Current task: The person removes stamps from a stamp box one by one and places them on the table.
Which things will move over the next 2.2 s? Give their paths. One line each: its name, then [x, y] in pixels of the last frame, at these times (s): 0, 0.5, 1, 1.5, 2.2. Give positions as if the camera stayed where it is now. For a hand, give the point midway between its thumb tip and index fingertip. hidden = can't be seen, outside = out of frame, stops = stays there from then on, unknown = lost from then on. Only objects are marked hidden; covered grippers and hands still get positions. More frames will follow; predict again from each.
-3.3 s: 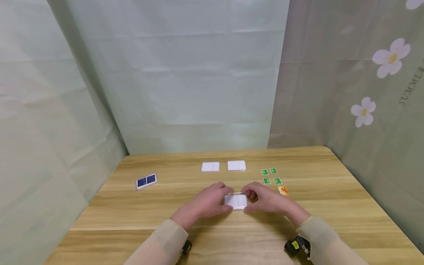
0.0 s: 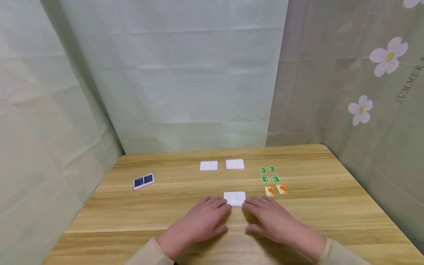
white stamp box with clear lid: [235, 199] [236, 188] [237, 181] stops
left hand: [222, 220] [226, 208] [228, 198] [225, 196] [195, 188]
right hand: [238, 217] [238, 203] [237, 196] [235, 195] [222, 192]

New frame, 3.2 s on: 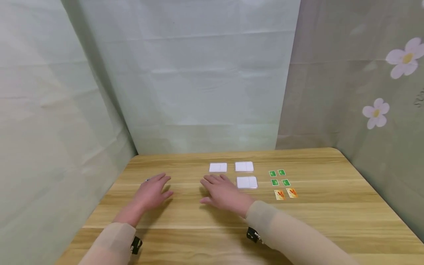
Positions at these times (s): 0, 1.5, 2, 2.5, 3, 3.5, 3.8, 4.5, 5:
white stamp box base: hidden [160, 181] [170, 182] [182, 184] [189, 186] [194, 188] [199, 189] [212, 196] [225, 201]
clear plastic lid: hidden [160, 180] [170, 181] [182, 184] [189, 185] [194, 187] [199, 189] [212, 194] [225, 199]
dark blue stamp: hidden [164, 179] [175, 181] [186, 183] [193, 184] [197, 186] [202, 188] [215, 195] [229, 199]
left hand: [164, 186] [154, 189] [163, 192] [175, 194] [182, 195] [186, 197] [191, 199] [204, 204] [217, 208]
right hand: [193, 191] [181, 194] [181, 195] [182, 194] [184, 195] [189, 198] [194, 200] [210, 208] [224, 213]

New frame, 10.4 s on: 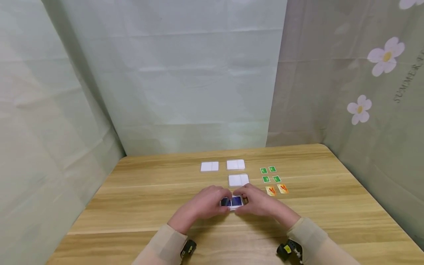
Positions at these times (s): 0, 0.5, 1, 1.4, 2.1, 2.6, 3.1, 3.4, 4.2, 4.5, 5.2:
clear plastic lid: [232, 201] [232, 201] [231, 201] [229, 199] [207, 191] [191, 185] [181, 181] [178, 182] hidden hidden [176, 182]
left hand: [223, 205] [223, 206] [223, 205] [219, 203] [197, 192] [181, 185] [172, 182] [169, 183] [177, 181] [194, 186] [215, 201]

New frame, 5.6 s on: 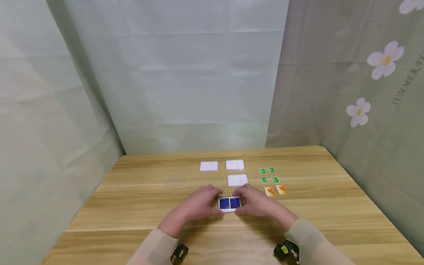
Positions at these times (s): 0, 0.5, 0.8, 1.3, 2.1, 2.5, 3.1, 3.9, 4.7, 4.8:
dark blue stamp: [235, 202] [235, 202] [235, 202] [235, 202] [235, 202] [235, 201] [236, 199] [248, 194] [278, 187] [281, 186]
right hand: [227, 207] [227, 207] [227, 208] [227, 205] [227, 203] [227, 202] [229, 198] [242, 190] [271, 183] [274, 182]

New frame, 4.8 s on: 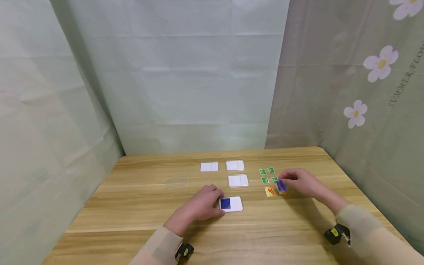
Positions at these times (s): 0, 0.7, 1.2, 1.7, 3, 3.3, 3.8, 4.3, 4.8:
dark blue stamp: [282, 185] [294, 184] [297, 185] stops
right hand: [274, 182] [286, 180] [289, 182] [289, 183] [284, 178] [269, 179] [241, 189] [226, 197] [222, 199]

